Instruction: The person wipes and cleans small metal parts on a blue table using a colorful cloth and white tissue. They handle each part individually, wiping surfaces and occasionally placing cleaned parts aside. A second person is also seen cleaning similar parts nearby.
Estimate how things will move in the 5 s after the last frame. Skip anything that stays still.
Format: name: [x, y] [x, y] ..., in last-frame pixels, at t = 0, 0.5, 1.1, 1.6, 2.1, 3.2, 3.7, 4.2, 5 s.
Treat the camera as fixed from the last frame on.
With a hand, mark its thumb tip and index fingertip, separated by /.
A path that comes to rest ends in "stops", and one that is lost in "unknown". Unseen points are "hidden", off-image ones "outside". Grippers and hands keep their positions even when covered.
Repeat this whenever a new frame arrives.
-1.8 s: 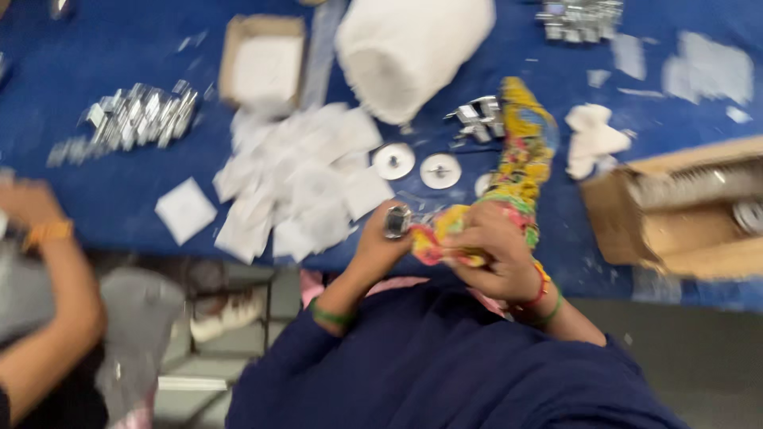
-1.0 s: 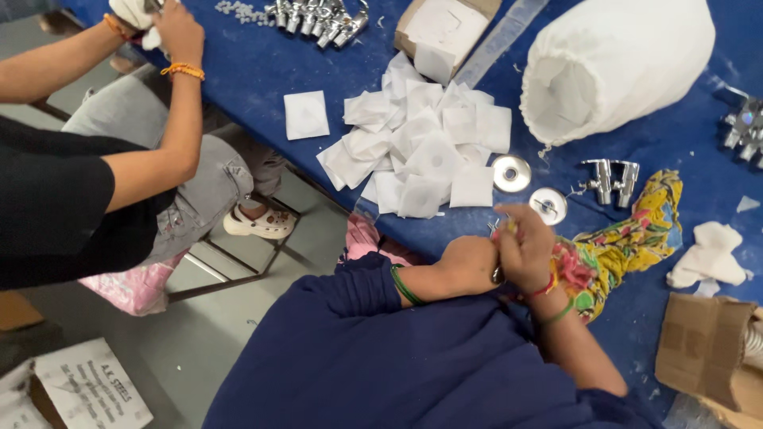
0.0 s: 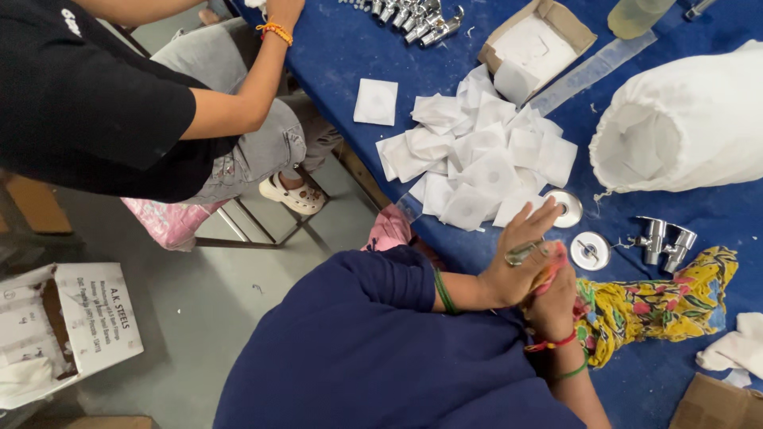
yellow floral cloth: [638, 307] [639, 306] [618, 305] [658, 297] [715, 308] [699, 319] [635, 306] [625, 303] [629, 309]
chrome angle valve: [525, 251] [519, 246] [533, 248] [522, 235] [546, 292] [541, 294] [514, 237] hidden hidden
left hand: [549, 248]/[557, 210] [546, 242]/[570, 248] [533, 213]/[571, 256] [537, 237]/[537, 240] [549, 287]/[560, 288] [544, 320]/[556, 308] [510, 221]/[525, 239] [446, 74]/[441, 63] [607, 249]/[614, 236]
right hand: [532, 264]/[533, 246] [511, 297]/[531, 265] [547, 270]/[522, 268] [533, 287]/[530, 266] [592, 286]/[595, 268] [628, 288]/[618, 272] [503, 253]/[503, 245] [502, 250]/[502, 249] [498, 251]/[505, 242]

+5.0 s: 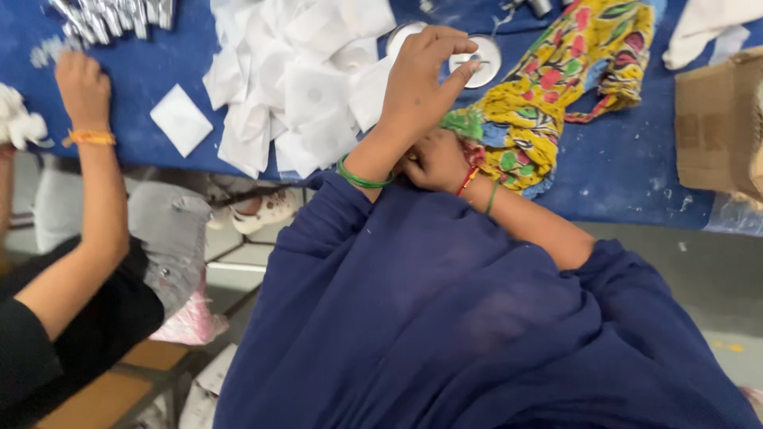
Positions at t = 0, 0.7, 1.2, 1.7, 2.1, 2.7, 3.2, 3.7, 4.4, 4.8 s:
yellow floral cloth: [560, 89] [580, 59] [631, 38] [617, 55] [599, 87] [603, 75] [590, 76] [581, 78] [573, 83] [584, 72]
chrome angle valve: [539, 6] outside [450, 61] [486, 127] [427, 115] [434, 144] [429, 166] [428, 164] [426, 141] [400, 122]
left hand: [472, 69]/[466, 49] outside [440, 86]/[430, 61] [489, 136]/[491, 107] [391, 100]/[425, 69] [405, 132]/[424, 86] [414, 128]/[444, 133] [426, 127]/[439, 139] [404, 116]/[451, 125] [421, 131]/[418, 117]
right hand: [400, 158]/[399, 145] [409, 145]/[402, 127] [536, 68]/[507, 40] [506, 105]/[497, 88] [436, 155]/[432, 109] [440, 129]/[427, 133] [439, 149]/[431, 158] [436, 160]/[429, 157] [433, 153]/[426, 169] [436, 161]/[450, 164]

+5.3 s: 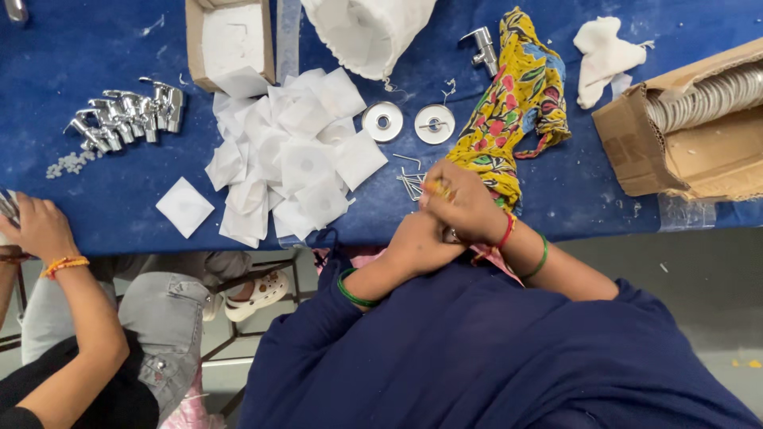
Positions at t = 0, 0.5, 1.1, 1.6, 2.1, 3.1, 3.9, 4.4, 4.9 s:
yellow floral cloth: [510, 107] [511, 114] [517, 132] [515, 134] [517, 137] [539, 121] stops
chrome angle valve: [449, 232] [441, 231] [402, 201] [373, 195] [380, 203] [426, 220] [446, 211] [435, 197] [430, 186]
white wiping cloth: [606, 57] [606, 57] [606, 57] [606, 57] [606, 57] [606, 57] [606, 57] [606, 57] [552, 100]
left hand: [464, 240]/[462, 214] [448, 238]/[451, 220] [379, 181]/[435, 179] [338, 165]/[395, 163] [351, 171]/[390, 188] [397, 177]/[461, 203] [460, 227]/[463, 219] [451, 218]/[451, 197] [441, 192]/[448, 179]
right hand: [423, 197]/[428, 189] [427, 184]/[415, 174] [475, 158]/[468, 152] [476, 165]/[466, 161] [471, 166]/[467, 160] [470, 191]/[458, 171] [456, 185]/[444, 185] [541, 102]/[541, 90] [600, 60]/[607, 64]

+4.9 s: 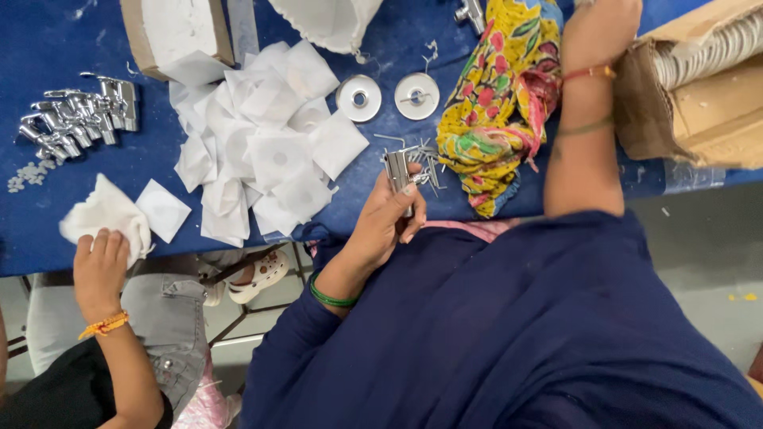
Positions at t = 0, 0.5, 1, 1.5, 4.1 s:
chrome angle valve: [398, 176] [448, 173] [438, 173] [443, 175] [380, 175]
white wiping cloth: [518, 91] [449, 139] [436, 132] [429, 127] [581, 15]
left hand: [410, 183]/[418, 165] [468, 180]/[469, 161] [454, 193]/[453, 173] [455, 199]/[447, 169] [394, 187]/[394, 173]
right hand: [586, 0]/[594, 4] [453, 172]/[441, 152] [439, 156]/[438, 148] [445, 144]/[444, 134] [353, 122]/[333, 106]

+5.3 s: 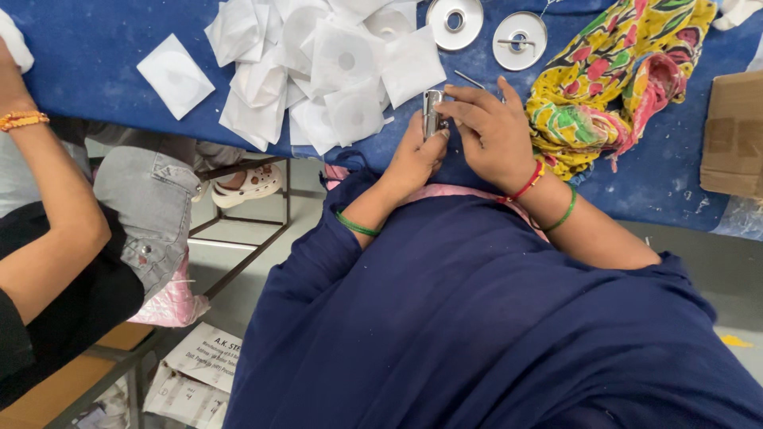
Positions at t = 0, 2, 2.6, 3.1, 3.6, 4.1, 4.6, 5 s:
chrome angle valve: [432, 114] [440, 106] [437, 132] [438, 136] [441, 139] [438, 138] [455, 126] [473, 145]
white wiping cloth: [737, 12] hidden [431, 99] [431, 104] [425, 106] [425, 105] [467, 78] [545, 75]
left hand: [445, 132]/[445, 116] [452, 127]/[454, 109] [449, 139]/[448, 111] [450, 136]/[447, 114] [453, 142]/[444, 122] [454, 140]/[441, 110] [464, 152]/[464, 129] [483, 180]/[493, 149]
right hand: [457, 120]/[439, 106] outside [438, 106]/[433, 90] [434, 106]/[427, 92] [440, 119]/[430, 97] [442, 114]/[428, 84] [482, 63]/[471, 64] [582, 45]/[553, 35]

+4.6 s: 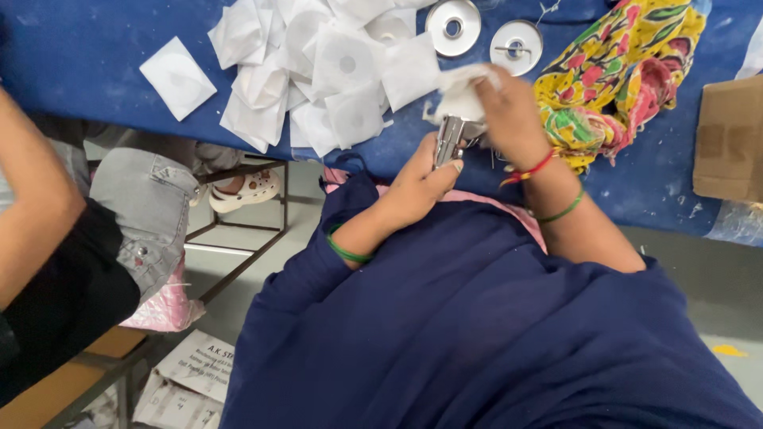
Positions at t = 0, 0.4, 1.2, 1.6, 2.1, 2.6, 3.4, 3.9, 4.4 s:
chrome angle valve: [449, 141] [467, 161] [479, 156] [465, 125] [483, 133] [482, 139] [392, 139] stops
white wiping cloth: [463, 93] [540, 92] [545, 104] [515, 104] [503, 99] [502, 88] outside outside outside
left hand: [457, 166]/[459, 143] [476, 195]/[486, 165] [496, 192]/[492, 161] [481, 154]/[465, 112] [497, 162]/[463, 102] [490, 169]/[460, 107] [389, 150]/[405, 131] [393, 158]/[401, 138] [397, 153]/[402, 136]
right hand: [477, 80]/[466, 80] [573, 67]/[546, 56] [563, 94]/[540, 93] [545, 99]/[504, 97] [511, 103]/[481, 124] [507, 104]/[480, 131] outside outside outside

